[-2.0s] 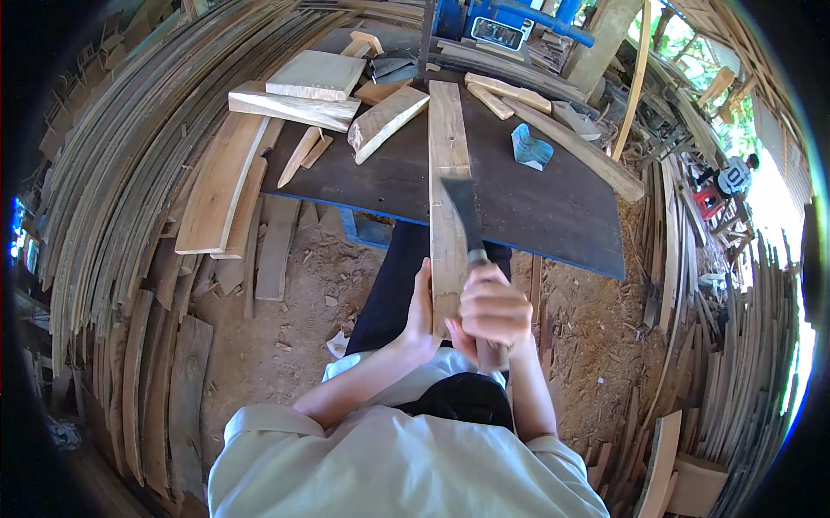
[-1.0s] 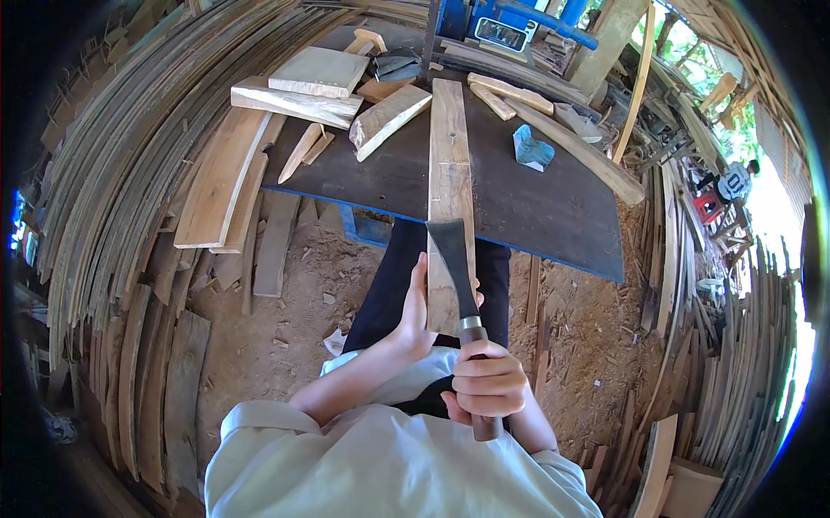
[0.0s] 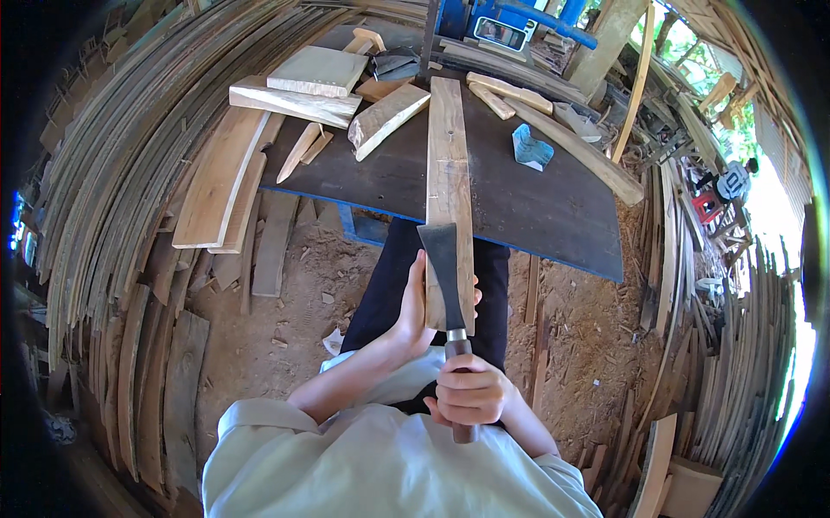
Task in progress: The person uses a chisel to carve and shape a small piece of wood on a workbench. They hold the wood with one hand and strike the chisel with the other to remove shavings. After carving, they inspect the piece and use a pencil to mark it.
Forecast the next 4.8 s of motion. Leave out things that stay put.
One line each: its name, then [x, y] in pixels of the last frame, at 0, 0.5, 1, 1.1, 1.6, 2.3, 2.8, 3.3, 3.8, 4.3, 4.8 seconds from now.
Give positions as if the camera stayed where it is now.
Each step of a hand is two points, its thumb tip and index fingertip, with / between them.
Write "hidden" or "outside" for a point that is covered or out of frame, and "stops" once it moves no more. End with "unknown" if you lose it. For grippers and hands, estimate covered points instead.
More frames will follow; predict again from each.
wide chisel with wooden handle: [455, 332] [463, 314] [468, 312] [468, 297] [462, 293] [475, 308] [472, 310] [475, 286] [466, 262] [471, 258] [474, 252]
left hand: [418, 250]/[473, 272] [420, 252]/[471, 268] [420, 250]/[469, 264] [419, 250]/[469, 263] [421, 251]/[469, 267] [418, 252]/[464, 261] [418, 250]/[465, 259] [418, 248]/[464, 256] stops
right hand: [433, 394]/[447, 402] [438, 370]/[455, 384] [442, 370]/[458, 382] [442, 358]/[457, 370] [432, 351]/[444, 365] [449, 365]/[465, 379] [452, 368]/[468, 383] [454, 349]/[465, 362] [440, 321]/[456, 338] [449, 319]/[464, 335] [450, 316]/[470, 331]

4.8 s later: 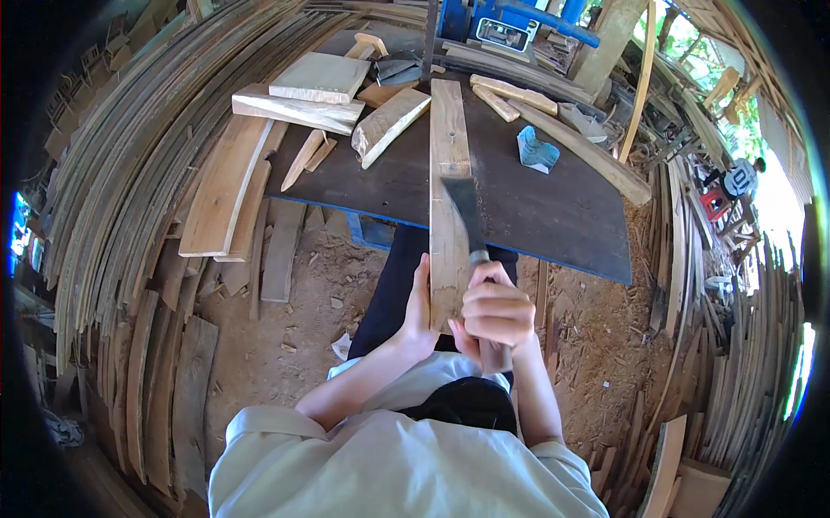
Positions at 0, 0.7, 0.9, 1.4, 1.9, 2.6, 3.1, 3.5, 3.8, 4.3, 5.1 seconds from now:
wide chisel with wooden handle: [479, 258] [477, 292] [471, 304] [497, 291] [534, 229] [533, 220] [521, 221] [541, 219] [540, 222] [532, 221] [527, 220]
long wooden plank: [444, 202] [451, 190] [451, 191] [445, 192] [444, 185] [443, 183] [444, 217] [439, 210] stops
left hand: [422, 256]/[465, 258] [414, 252]/[454, 252] [417, 253]/[454, 254] [392, 244]/[438, 262] [390, 251]/[439, 262] [398, 257]/[444, 269] stops
right hand: [455, 322]/[475, 338] [464, 362]/[486, 371] [461, 367]/[479, 372] [512, 341]/[514, 341] [609, 227]/[599, 254] [608, 220]/[600, 249] [601, 225]/[591, 251] [609, 226]/[599, 252] [610, 233]/[599, 258] [606, 235]/[594, 260] [598, 232]/[588, 257]

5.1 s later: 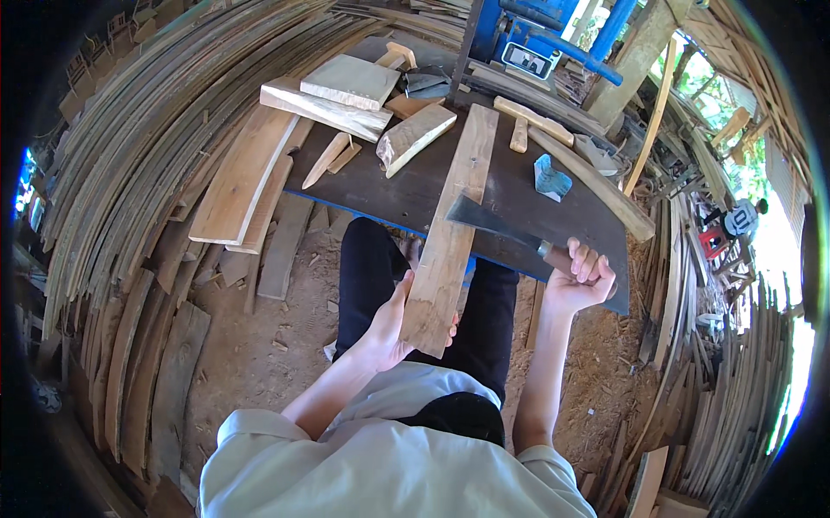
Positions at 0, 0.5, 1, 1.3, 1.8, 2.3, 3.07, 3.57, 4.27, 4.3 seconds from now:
wide chisel with wooden handle: [537, 245] [526, 274] [510, 303] [525, 306] [544, 312] [550, 329] [482, 384] [518, 365] [499, 348] [500, 338]
long wooden plank: [451, 225] [451, 228] [453, 212] [464, 206] [482, 213] [483, 218] [480, 219] [485, 217] [476, 215] [477, 212]
left hand: [408, 271]/[450, 290] [409, 275]/[455, 291] [404, 271]/[465, 294] [423, 265]/[467, 289] [478, 301]/[474, 297] [459, 279]/[494, 298] [460, 285]/[488, 293] [475, 274]/[502, 278] [451, 266]/[475, 277] [451, 266]/[478, 278]
right hand: [603, 262]/[591, 286] [588, 302]/[575, 321] [548, 357]/[537, 367] [557, 367]/[546, 374] [581, 367]/[567, 371] [546, 458]/[558, 412] [480, 483]/[489, 466] [485, 463]/[505, 448] [479, 416]/[486, 430] [480, 405]/[487, 419]

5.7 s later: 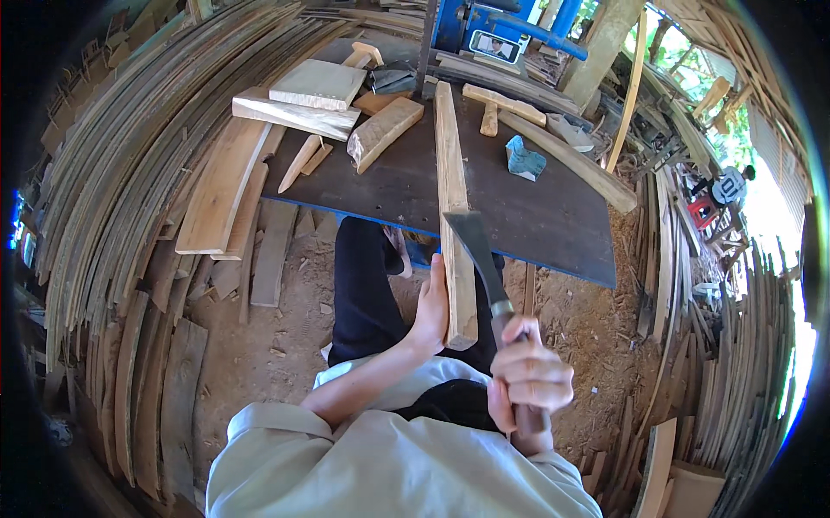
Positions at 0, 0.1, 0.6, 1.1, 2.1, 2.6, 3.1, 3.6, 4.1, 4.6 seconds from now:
wide chisel with wooden handle: [501, 308] [496, 292] [494, 289] [496, 297] [491, 314] [490, 267] [482, 280] [485, 250] [513, 310] [520, 321]
left hand: [435, 254]/[471, 266] [430, 251]/[467, 263] [434, 252]/[469, 256] [430, 248]/[463, 272] [431, 255]/[464, 264] [433, 253]/[464, 267] [432, 254]/[461, 268] [435, 255]/[466, 270] [443, 256]/[461, 274] [453, 271]/[454, 278]
right hand: [492, 380]/[507, 398] [485, 365]/[499, 386] [481, 358]/[497, 379] [482, 368]/[498, 389] [473, 373]/[485, 394] [472, 333]/[485, 355] [463, 353]/[478, 377] [467, 312]/[479, 336] [494, 372]/[505, 392] [499, 382]/[511, 401]

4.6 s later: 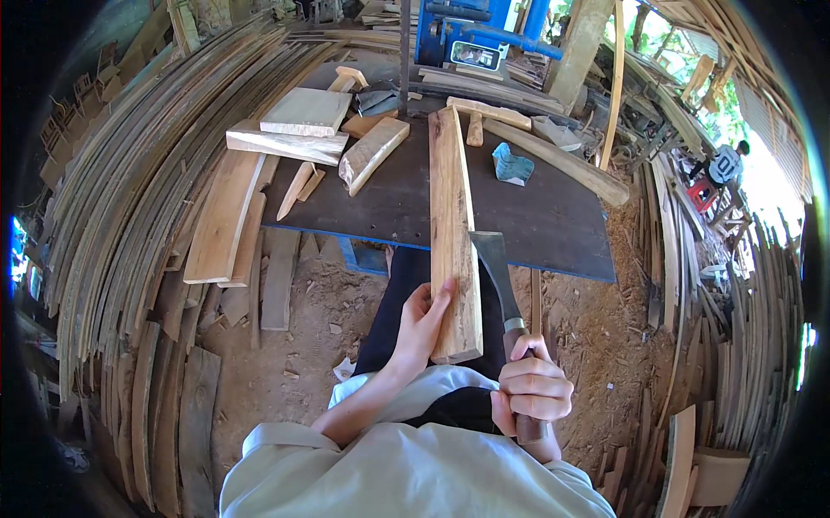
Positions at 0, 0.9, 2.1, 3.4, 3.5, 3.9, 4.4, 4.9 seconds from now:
wide chisel with wooden handle: [514, 325] [498, 383] [480, 374] [515, 365] [513, 366] [514, 364] [517, 367] [517, 339]
long wooden plank: [451, 224] [452, 222] [452, 221] [481, 195] stops
small wooden block: [475, 129] [475, 129] [475, 129] [475, 129] [475, 129] [477, 118] [477, 99] [374, 187]
left hand: [449, 282]/[452, 288] [441, 272]/[476, 281] [433, 267]/[464, 277] [417, 239]/[421, 251] [406, 213]/[410, 217] [488, 143]/[475, 133] [476, 118]/[465, 109] [377, 178]/[387, 180]
right hand: [498, 385]/[511, 403] [478, 448]/[493, 458] [457, 435]/[474, 445] [484, 430]/[497, 443] [482, 429]/[495, 444] [481, 428]/[497, 441] [484, 436]/[501, 448] [536, 375]/[555, 392]

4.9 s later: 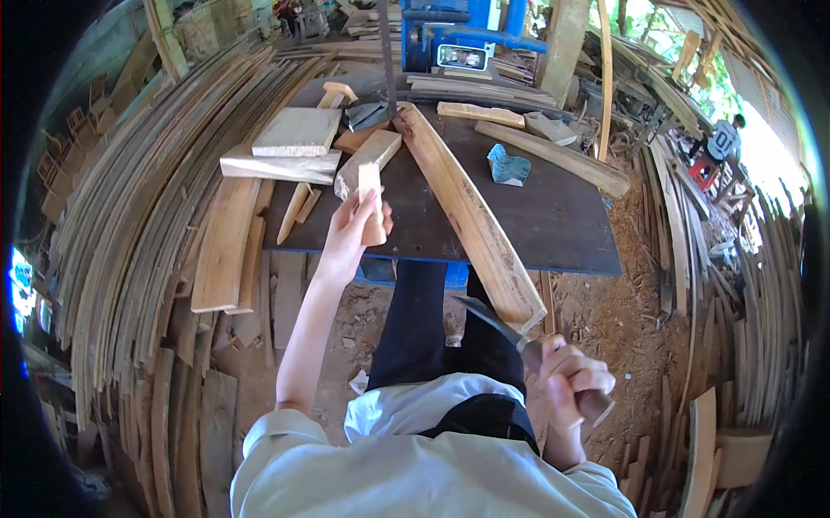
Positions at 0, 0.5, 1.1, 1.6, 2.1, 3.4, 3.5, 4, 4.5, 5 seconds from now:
wide chisel with wooden handle: [524, 346] [574, 312] [554, 226] [538, 184] [527, 176] [525, 180] [526, 179] [526, 180] [518, 169] [522, 160]
small wooden block: [371, 203] [421, 204] [450, 209] stops
left hand: [373, 194]/[384, 194] [430, 207]/[414, 169] [451, 204]/[456, 182] [450, 207]/[455, 188] [449, 203]/[453, 188] [453, 210]/[458, 194] [453, 210]/[459, 195] [453, 210]/[459, 195] [453, 201]/[458, 188] [453, 202]/[456, 186]
right hand: [545, 380]/[566, 396] [615, 326]/[616, 352] [631, 198]/[617, 186] [580, 103]/[583, 118] [583, 89]/[578, 104] [596, 94]/[588, 110] [601, 91]/[591, 106] [588, 97]/[586, 107] [571, 75]/[569, 100] [569, 69]/[570, 90]

